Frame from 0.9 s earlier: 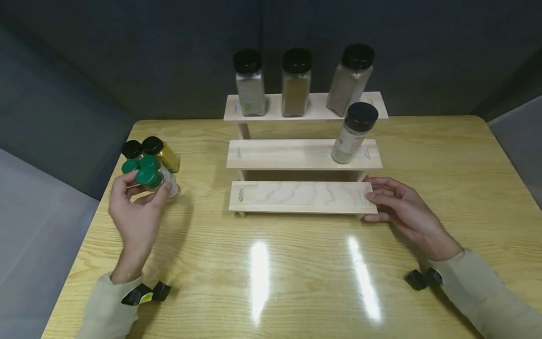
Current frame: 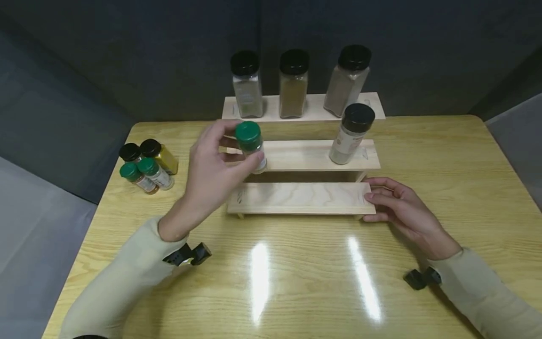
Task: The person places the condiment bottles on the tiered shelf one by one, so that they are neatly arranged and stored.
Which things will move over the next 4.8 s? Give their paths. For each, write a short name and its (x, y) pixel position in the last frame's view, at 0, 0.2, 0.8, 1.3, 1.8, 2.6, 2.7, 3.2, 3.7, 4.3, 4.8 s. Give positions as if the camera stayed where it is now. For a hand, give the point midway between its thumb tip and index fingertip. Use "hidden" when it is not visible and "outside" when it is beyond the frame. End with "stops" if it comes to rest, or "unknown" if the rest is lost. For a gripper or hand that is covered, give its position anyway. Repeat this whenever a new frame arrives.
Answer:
small green-capped bottle of brownish spice: (252, 146) (270, 139) (293, 138) stops
small green-capped bottle of red spice: (138, 178) (138, 178) (138, 178) (138, 178) (138, 178) (138, 178) (138, 178) (138, 178) (133, 178) (136, 177) (121, 175)
left hand: (263, 143) (281, 135) (303, 133) (305, 135) (290, 138) (150, 157) (142, 159) (131, 166) (147, 171) (151, 176) (138, 174)

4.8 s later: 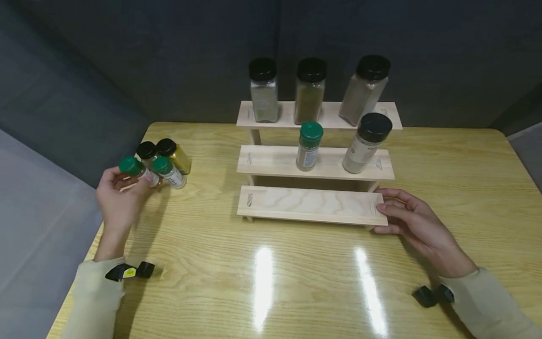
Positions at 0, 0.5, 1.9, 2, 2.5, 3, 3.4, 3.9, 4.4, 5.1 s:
small green-capped bottle of red spice: (139, 172) (125, 161) (260, 137) (260, 139) stops
left hand: (153, 172) (143, 160) (270, 139) (271, 140) (274, 142) (259, 144) (191, 156) (173, 166) (176, 168) (179, 172)

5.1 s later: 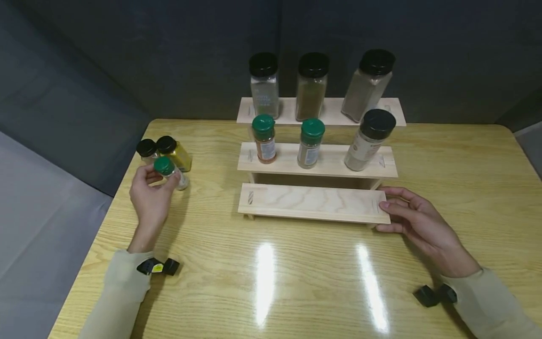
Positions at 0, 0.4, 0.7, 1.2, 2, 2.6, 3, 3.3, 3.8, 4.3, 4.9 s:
small green-capped bottle of pale spice: (171, 173) (185, 175) (210, 179) (294, 187) (363, 196) stops
left hand: (180, 170) (195, 173) (223, 179) (303, 187) (370, 194) (370, 194) (368, 194) (368, 193) (340, 197) (255, 192) (164, 159)

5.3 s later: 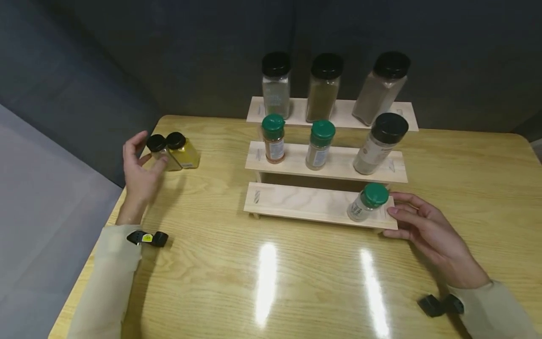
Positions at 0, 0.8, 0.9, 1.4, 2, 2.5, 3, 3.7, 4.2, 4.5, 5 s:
small black-capped jar of beige spice: (163, 153) (163, 152) (163, 152) (163, 156) (166, 168) (176, 173) (191, 176) (227, 182) (261, 188) (278, 190) (301, 191)
left hand: (168, 145) (174, 149) (175, 150) (172, 152) (173, 164) (184, 169) (199, 173) (232, 179) (269, 184) (288, 187) (309, 190)

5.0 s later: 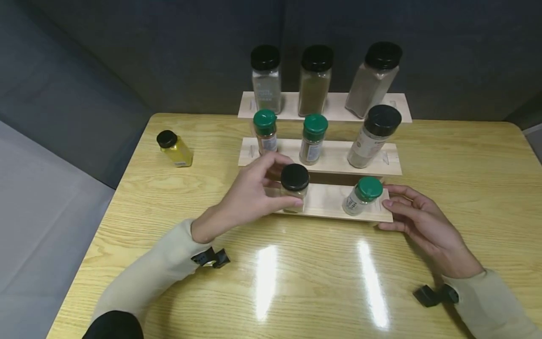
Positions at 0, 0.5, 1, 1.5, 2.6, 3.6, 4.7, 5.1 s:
small black-capped jar of beige spice: (295, 187) (305, 185) stops
left hand: (304, 186) (315, 185) (317, 184) (318, 184) (251, 166) (173, 132) (185, 140) (184, 141)

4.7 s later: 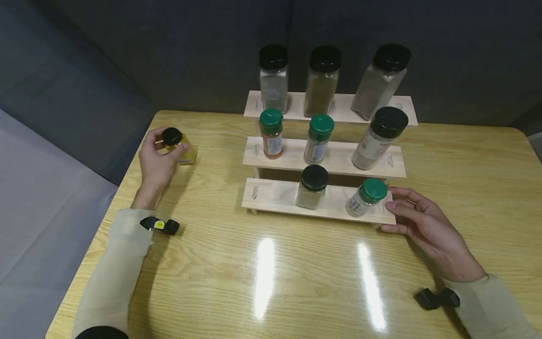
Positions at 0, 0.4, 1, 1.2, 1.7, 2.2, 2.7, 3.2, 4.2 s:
small black-capped jar of yellow spice: (180, 146) (179, 147) (182, 152) (188, 154) (209, 163) (235, 175) (256, 181) (265, 184) (266, 183)
left hand: (189, 138) (189, 139) (192, 142) (198, 144) (218, 156) (243, 168) (265, 175) (276, 179) (278, 178)

